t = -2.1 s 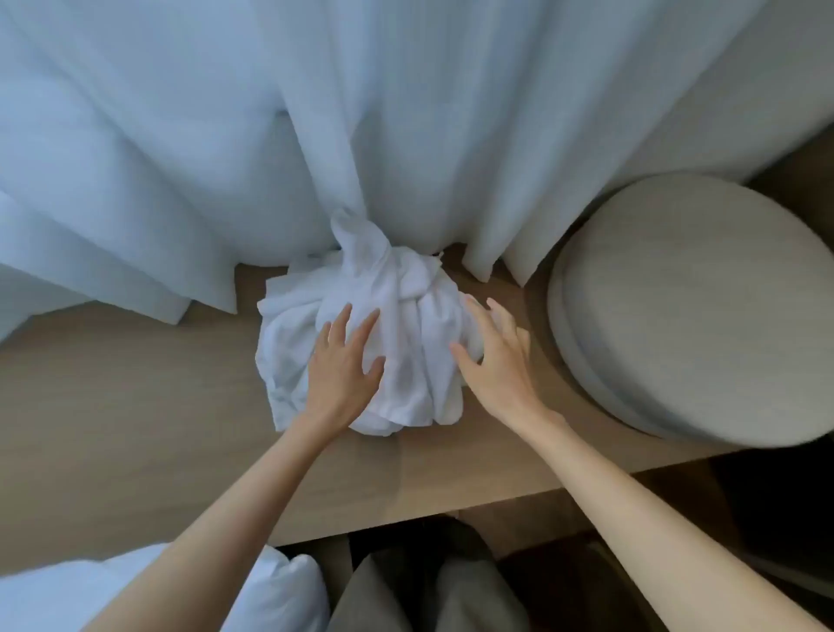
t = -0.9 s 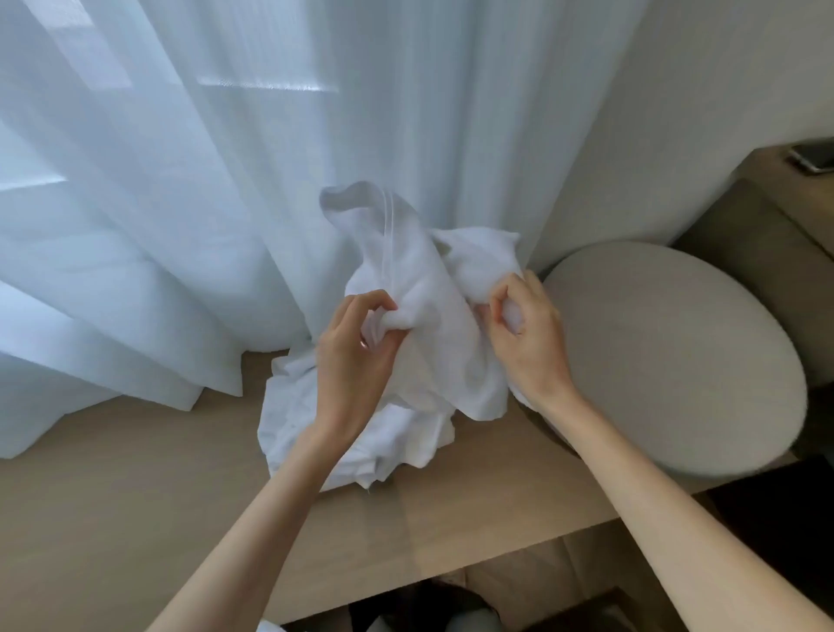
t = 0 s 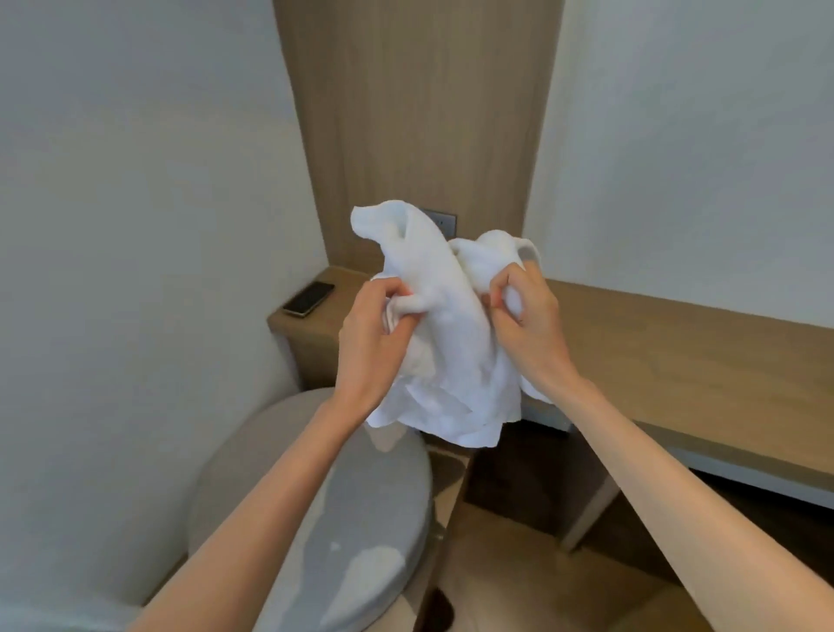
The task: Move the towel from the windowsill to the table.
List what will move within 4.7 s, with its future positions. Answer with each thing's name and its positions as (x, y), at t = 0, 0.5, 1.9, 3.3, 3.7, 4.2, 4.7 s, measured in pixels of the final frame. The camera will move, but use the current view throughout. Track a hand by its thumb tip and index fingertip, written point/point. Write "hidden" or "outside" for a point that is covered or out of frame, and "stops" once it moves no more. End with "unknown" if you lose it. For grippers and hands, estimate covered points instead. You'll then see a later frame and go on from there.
white towel: (450, 332) (577, 242) (611, 259) stops
left hand: (419, 304)/(413, 296) (560, 205)/(555, 202) (507, 250)/(500, 236) outside outside outside outside
right hand: (494, 303)/(493, 304) (627, 227)/(620, 216) (550, 235)/(539, 226) outside outside outside outside

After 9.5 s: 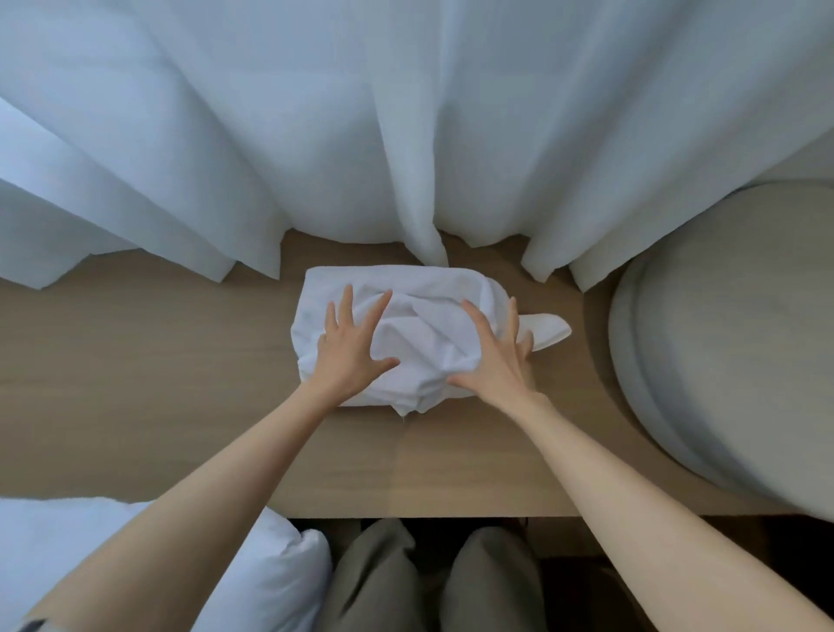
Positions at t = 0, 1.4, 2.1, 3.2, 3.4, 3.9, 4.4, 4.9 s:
white towel: (420, 341) (724, 233) hidden outside outside stops
left hand: (398, 359)/(387, 290) (790, 221)/(769, 144) unknown
right hand: (445, 373)/(464, 300) outside unknown

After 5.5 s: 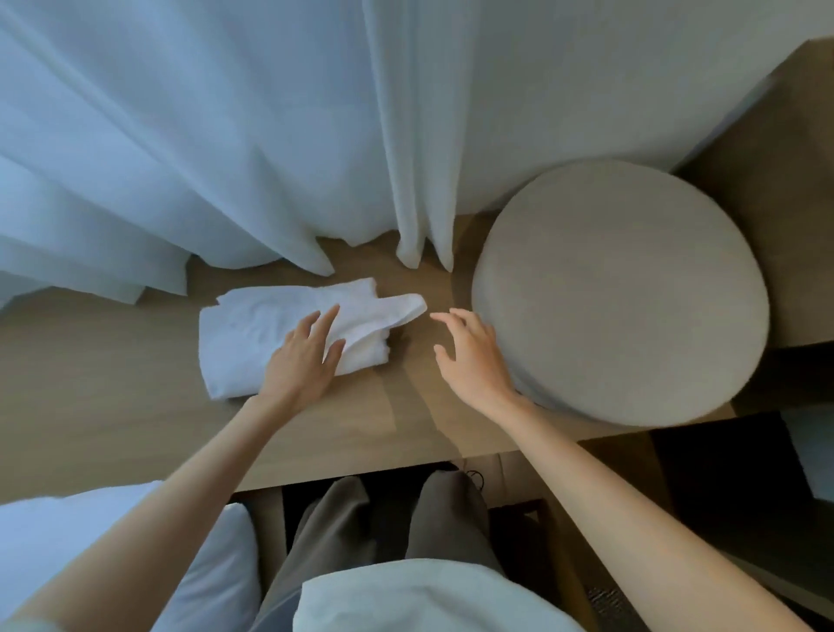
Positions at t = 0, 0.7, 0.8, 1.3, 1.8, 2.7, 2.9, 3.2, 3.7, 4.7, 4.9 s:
white towel with label: (332, 326) (332, 326) (331, 331) (339, 293) (654, 346) hidden hidden hidden outside outside outside
left hand: (340, 336)/(333, 302) (312, 352)/(306, 323) (304, 343)/(304, 326) (300, 282)/(303, 271) (637, 261)/(686, 255) unknown
right hand: (438, 343)/(432, 313) (353, 331)/(348, 310) (356, 324)/(349, 314) (362, 276)/(363, 272) (786, 337)/(798, 332) unknown

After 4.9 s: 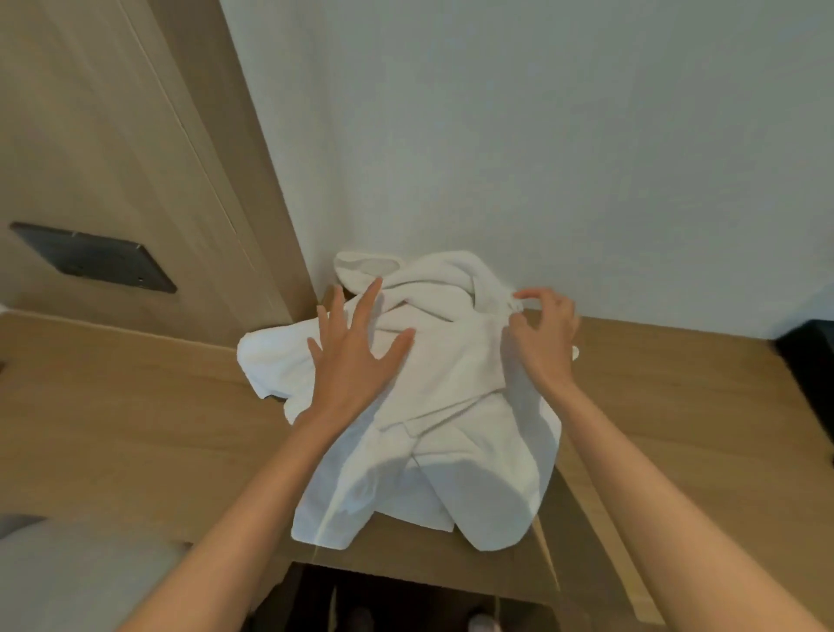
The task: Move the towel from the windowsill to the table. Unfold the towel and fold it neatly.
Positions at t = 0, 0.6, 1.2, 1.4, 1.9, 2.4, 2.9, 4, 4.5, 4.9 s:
white towel: (365, 268) (380, 263) (526, 287) (616, 300) (689, 310) (672, 309) (672, 309) (672, 309) (672, 309) hidden
white towel: (437, 493) (474, 479) (631, 506) (709, 525) (797, 550) (709, 496) stops
white towel: (437, 280) (398, 291) (558, 312) (644, 333) (732, 350) (687, 413) stops
white towel with label: (443, 378) (451, 354) (618, 390) (717, 411) (814, 443) outside outside (441, 431) (482, 464) (512, 514)
left hand: (413, 329)/(380, 277) (435, 357)/(352, 312) (619, 393)/(537, 325) (713, 414)/(642, 344) (772, 430)/(736, 378) outside/(824, 377) outside (403, 408)/(395, 388) (424, 454)/(436, 443) (405, 535)/(393, 544)
right hand: (513, 319)/(514, 296) (460, 291)/(468, 291) (655, 324)/(660, 288) (730, 328)/(730, 297) (826, 385)/(828, 345) outside outside (465, 405)/(461, 392) (487, 398)/(480, 392) (421, 540)/(419, 512)

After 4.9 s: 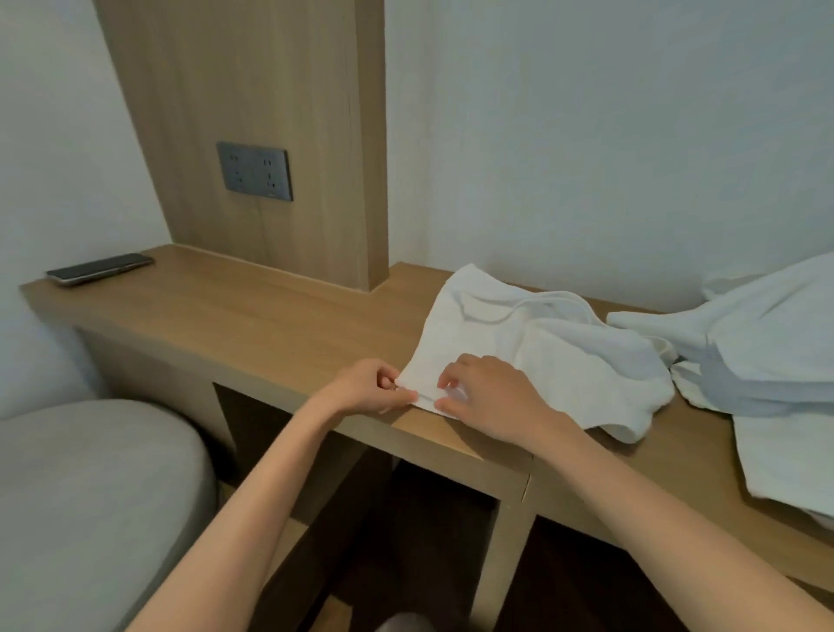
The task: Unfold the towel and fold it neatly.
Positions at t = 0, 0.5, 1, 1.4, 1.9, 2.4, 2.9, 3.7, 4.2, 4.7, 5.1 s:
white towel with label: (534, 358) (531, 346) (433, 326) (424, 418) (441, 425) (441, 427) (440, 435) (477, 219) (451, 285) (467, 412) (479, 417)
left hand: (417, 392)/(403, 402) (344, 247)/(352, 242) outside (410, 193)/(400, 221) (435, 224)/(431, 242) (433, 231)/(452, 238) (437, 255)/(452, 261) outside outside (328, 214)/(340, 226) (373, 292)/(369, 275)
right hand: (433, 390)/(437, 378) (626, 231)/(604, 237) (690, 57)/(689, 60) (511, 179)/(537, 201) (505, 202)/(505, 200) (450, 247)/(430, 246) (436, 278)/(440, 253) outside (601, 237)/(592, 236) (581, 302)/(578, 309) (556, 346)/(560, 342)

